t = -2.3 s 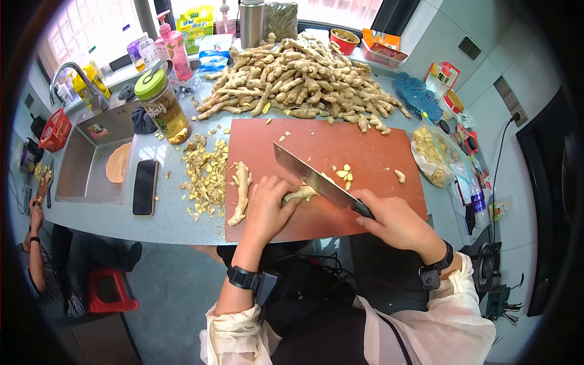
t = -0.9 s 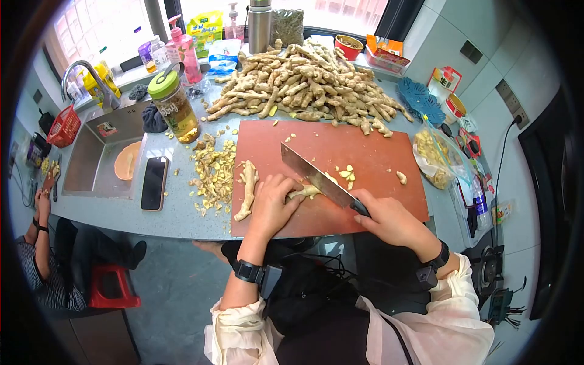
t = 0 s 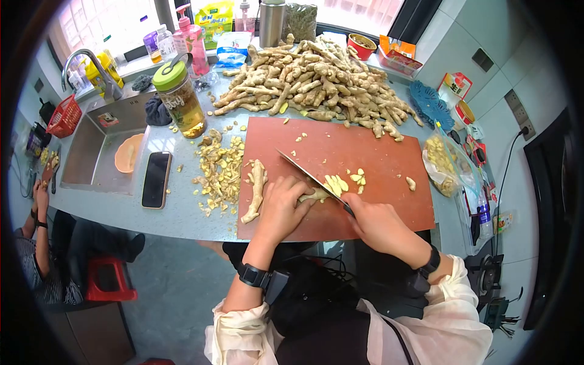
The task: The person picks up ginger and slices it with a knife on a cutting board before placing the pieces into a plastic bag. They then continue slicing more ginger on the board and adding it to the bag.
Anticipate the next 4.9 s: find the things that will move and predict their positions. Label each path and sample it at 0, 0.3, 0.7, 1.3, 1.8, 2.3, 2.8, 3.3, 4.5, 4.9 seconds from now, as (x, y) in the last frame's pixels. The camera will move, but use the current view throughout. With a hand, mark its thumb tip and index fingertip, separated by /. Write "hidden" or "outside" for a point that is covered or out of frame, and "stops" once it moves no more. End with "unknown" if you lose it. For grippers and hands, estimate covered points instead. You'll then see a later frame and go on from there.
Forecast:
cleaver with black handle: (317, 182) (325, 164) (340, 166) (358, 164) (362, 164) (362, 166) (342, 176) (348, 174) (340, 184) (342, 182)
right hand: (352, 220)/(347, 201) (353, 209)/(353, 185) (370, 217)/(369, 194) (375, 206)/(375, 185) (376, 208)/(377, 203) (375, 212)/(372, 192) (373, 218)/(365, 200) (381, 221)/(374, 198) (374, 224)/(377, 209) (379, 230)/(377, 210)

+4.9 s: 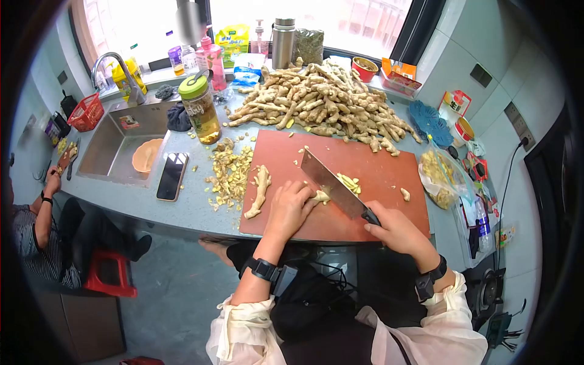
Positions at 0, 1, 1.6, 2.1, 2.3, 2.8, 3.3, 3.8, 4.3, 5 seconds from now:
cleaver with black handle: (335, 185) (325, 184) (331, 174) (332, 181) (332, 184) (331, 184) (326, 175) (329, 183) (327, 176) (320, 175)
right hand: (367, 229)/(367, 212) (355, 218)/(349, 201) (355, 206)/(352, 179) (364, 225)/(360, 206) (363, 227)/(359, 208) (360, 229)/(360, 211) (354, 217)/(353, 198) (358, 227)/(358, 209) (358, 214)/(352, 191) (349, 213)/(345, 186)

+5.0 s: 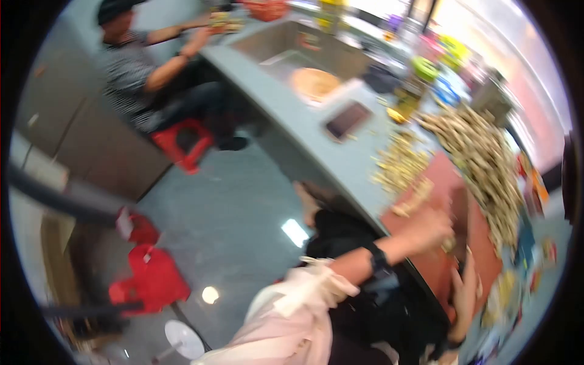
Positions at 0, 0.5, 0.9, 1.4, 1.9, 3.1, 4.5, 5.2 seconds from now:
cleaver with black handle: (460, 226) (460, 242) (465, 239) (466, 244) (461, 230) (459, 241) (460, 242) (469, 236)
right hand: (454, 272)/(466, 250) (447, 290)/(457, 279) (452, 284)/(458, 273) (454, 290)/(461, 281) (450, 276)/(459, 267) (450, 282)/(458, 266) (448, 287)/(457, 282) (457, 280)/(462, 272)

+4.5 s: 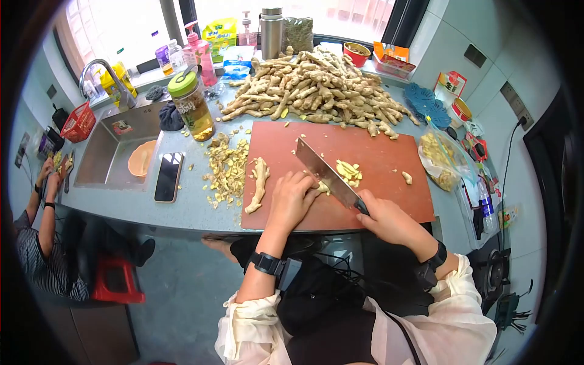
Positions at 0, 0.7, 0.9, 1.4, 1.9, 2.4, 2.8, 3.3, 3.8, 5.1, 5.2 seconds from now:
cleaver with black handle: (328, 175) (330, 165) (329, 169) (316, 168) (331, 175) (330, 174) (317, 169) (328, 176) (331, 160) (331, 176) (330, 176)
right hand: (358, 217)/(364, 203) (358, 206)/(358, 193) (360, 212)/(361, 199) (345, 206)/(349, 192) (360, 218)/(363, 205) (363, 219)/(363, 200) (348, 210)/(352, 196) (359, 217)/(363, 202) (354, 198)/(347, 178) (361, 220)/(358, 204) (357, 220)/(354, 202)

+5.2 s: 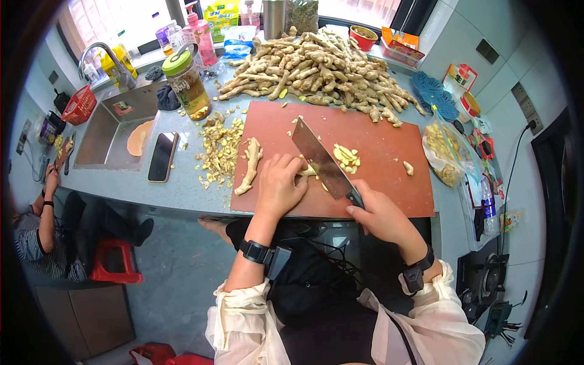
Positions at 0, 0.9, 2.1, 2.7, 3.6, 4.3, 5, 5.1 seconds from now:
cleaver with black handle: (324, 160) (332, 145) (384, 160) (355, 171) (330, 169) (315, 158) (321, 163) (320, 164)
ginger root piece: (308, 171) (292, 168) (302, 156) (300, 169) (310, 172) stops
left hand: (303, 176)/(301, 169) (291, 174)/(286, 169) (307, 164)/(304, 143) (295, 174)/(292, 166) (304, 175)/(303, 173) stops
right hand: (350, 209)/(348, 190) (346, 187)/(341, 170) (394, 210)/(392, 196) (382, 217)/(377, 198) (365, 217)/(362, 194) (348, 200)/(348, 183) (358, 207)/(358, 189) (358, 207)/(359, 189)

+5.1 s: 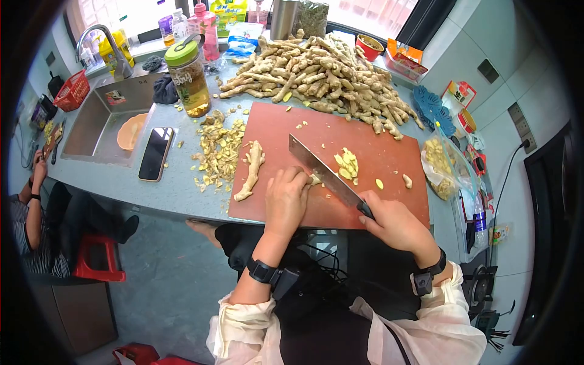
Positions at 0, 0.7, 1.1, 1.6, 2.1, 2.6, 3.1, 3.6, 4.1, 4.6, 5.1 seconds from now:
cleaver with black handle: (327, 173) (327, 182) (315, 164) (331, 172) (325, 172) (329, 180) (326, 167) (327, 175) (326, 174) (327, 177) (313, 161)
right hand: (363, 220)/(364, 201) (361, 224)/(365, 211) (345, 207)/(347, 190) (364, 220)/(367, 205) (359, 218)/(365, 205) (361, 224)/(368, 212) (354, 212)/(356, 195) (361, 221)/(365, 206) (360, 221)/(361, 204) (361, 222)/(366, 209) (343, 205)/(348, 192)

